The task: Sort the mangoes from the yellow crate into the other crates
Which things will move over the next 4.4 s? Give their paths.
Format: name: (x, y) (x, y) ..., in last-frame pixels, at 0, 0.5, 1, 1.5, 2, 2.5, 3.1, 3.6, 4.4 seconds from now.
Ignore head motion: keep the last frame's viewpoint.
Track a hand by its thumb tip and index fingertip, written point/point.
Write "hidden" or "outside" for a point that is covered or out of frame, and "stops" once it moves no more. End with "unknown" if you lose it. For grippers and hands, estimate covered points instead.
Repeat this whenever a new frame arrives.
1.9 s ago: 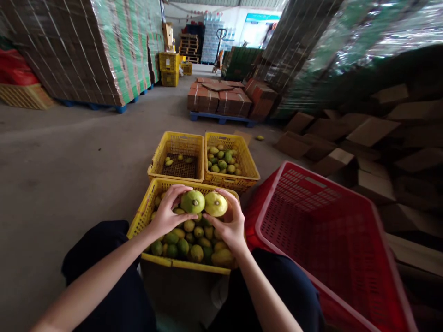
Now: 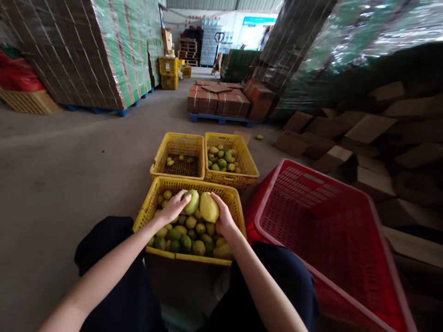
large yellow mango: (209, 207) (207, 203) (203, 191) (213, 192) (207, 197) (209, 205) (208, 222) (209, 202) (207, 194)
smooth green mango: (191, 202) (189, 199) (185, 183) (192, 190) (188, 190) (178, 198) (180, 214) (181, 199) (189, 191)
left hand: (191, 196)/(192, 197) (186, 190)/(194, 196) (190, 185)/(187, 177) (196, 200)/(194, 181) (182, 183)/(186, 181) (175, 185)/(179, 184) (186, 188)/(184, 206) (180, 188)/(186, 186) (196, 203)/(188, 184)
right hand: (209, 193)/(203, 198) (209, 191)/(205, 196) (197, 198)/(202, 182) (205, 199)/(216, 185) (212, 194)/(209, 190) (214, 192)/(209, 190) (205, 205)/(204, 212) (214, 192)/(207, 189) (200, 201)/(207, 188)

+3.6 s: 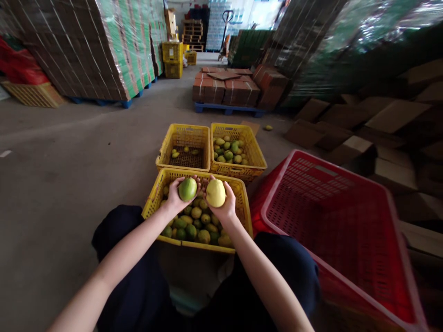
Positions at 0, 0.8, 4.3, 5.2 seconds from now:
large yellow mango: (215, 193) (212, 184) (224, 143) (224, 143)
smooth green mango: (188, 189) (195, 182) hidden hidden
left hand: (186, 179)/(193, 176) (203, 193)/(195, 174) (191, 225)/(189, 222) (185, 197)/(188, 199)
right hand: (221, 182)/(214, 179) (207, 191)/(214, 178) (213, 224)/(210, 217) (215, 226)/(209, 217)

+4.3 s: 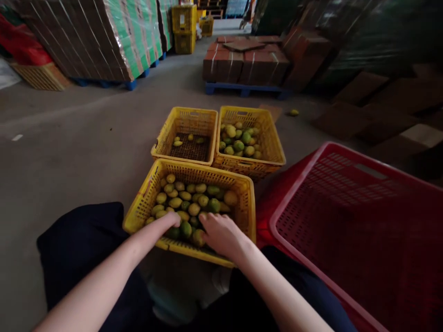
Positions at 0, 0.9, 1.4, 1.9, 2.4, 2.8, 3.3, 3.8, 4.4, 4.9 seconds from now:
bumpy pale green mango: hidden hidden (185, 189) (218, 177) (271, 219) (272, 217) (302, 237) (274, 212) (264, 207) (248, 200)
left hand: (185, 222)/(184, 218) (184, 189)/(187, 192) (186, 188)/(187, 184) (202, 172)/(222, 189) (169, 202)/(170, 212) (165, 214)/(162, 213) (199, 206)/(204, 201) (203, 209)/(204, 197) (172, 201)/(175, 197) (180, 186)/(181, 185)
right hand: (202, 231)/(202, 220) (207, 231)/(203, 219) (204, 225)/(203, 214) (213, 176)/(216, 172) (288, 208)/(272, 208) (294, 203)/(276, 204) (326, 219)/(295, 214) (284, 205)/(274, 201) (276, 198)/(266, 200) (256, 193)/(245, 196)

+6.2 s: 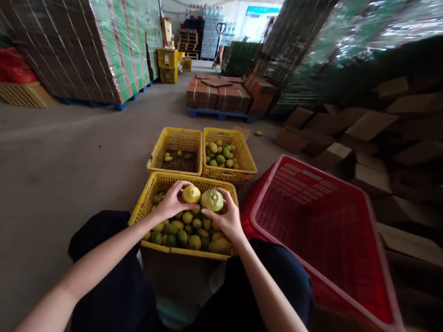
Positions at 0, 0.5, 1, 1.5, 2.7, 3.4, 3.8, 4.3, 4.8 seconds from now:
bumpy pale green mango: (212, 200) (207, 197) (209, 195) (206, 198) (204, 205) (205, 203) (208, 203) (210, 193) (206, 195)
small yellow mango: (191, 194) (186, 196) (188, 193) (187, 195) (176, 195) (178, 195) (181, 196) (183, 191) (187, 195)
left hand: (199, 208)/(192, 190) (192, 205)/(190, 187) (191, 198)/(191, 188) (182, 189)/(188, 189) (175, 186)/(183, 188) (175, 186)/(185, 187) (176, 190)/(187, 195) (190, 201)/(181, 183) (194, 204)/(189, 189)
right hand: (203, 211)/(213, 191) (200, 204)/(207, 187) (202, 203)/(209, 187) (210, 193)/(207, 192) (207, 194)/(203, 195) (209, 192)/(201, 195) (214, 193)/(204, 200) (202, 199)/(214, 185) (199, 203)/(212, 187)

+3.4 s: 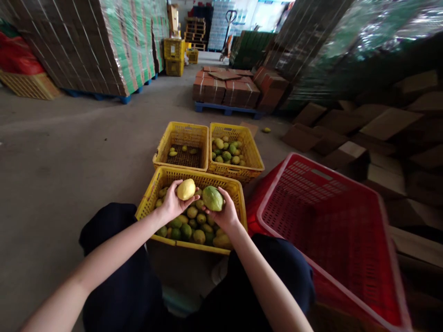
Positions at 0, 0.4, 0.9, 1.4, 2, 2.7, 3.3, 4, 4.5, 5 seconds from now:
bumpy pale green mango: (213, 198) (216, 199) (219, 189) (215, 191) (215, 192) (212, 201) (218, 199) (208, 201) (206, 197) (212, 197)
small yellow mango: (186, 189) (188, 191) (191, 186) (196, 189) (195, 191) (184, 188) (183, 193) (187, 198) (184, 193) (184, 190)
left hand: (182, 181)/(193, 182) (183, 184)/(195, 190) (199, 196)/(190, 178) (202, 199)/(198, 184) (201, 200)/(198, 185) (182, 177)/(191, 181) (183, 182)/(191, 184) (191, 182)/(197, 190) (181, 182)/(190, 180) (180, 179)/(187, 172)
right hand: (217, 188)/(209, 190) (221, 189)/(212, 195) (210, 195)/(223, 180) (207, 198)/(221, 182) (208, 199)/(220, 185) (216, 191)/(211, 190) (223, 193)/(219, 189) (212, 187)/(203, 193) (211, 186)/(204, 186) (219, 184)/(212, 181)

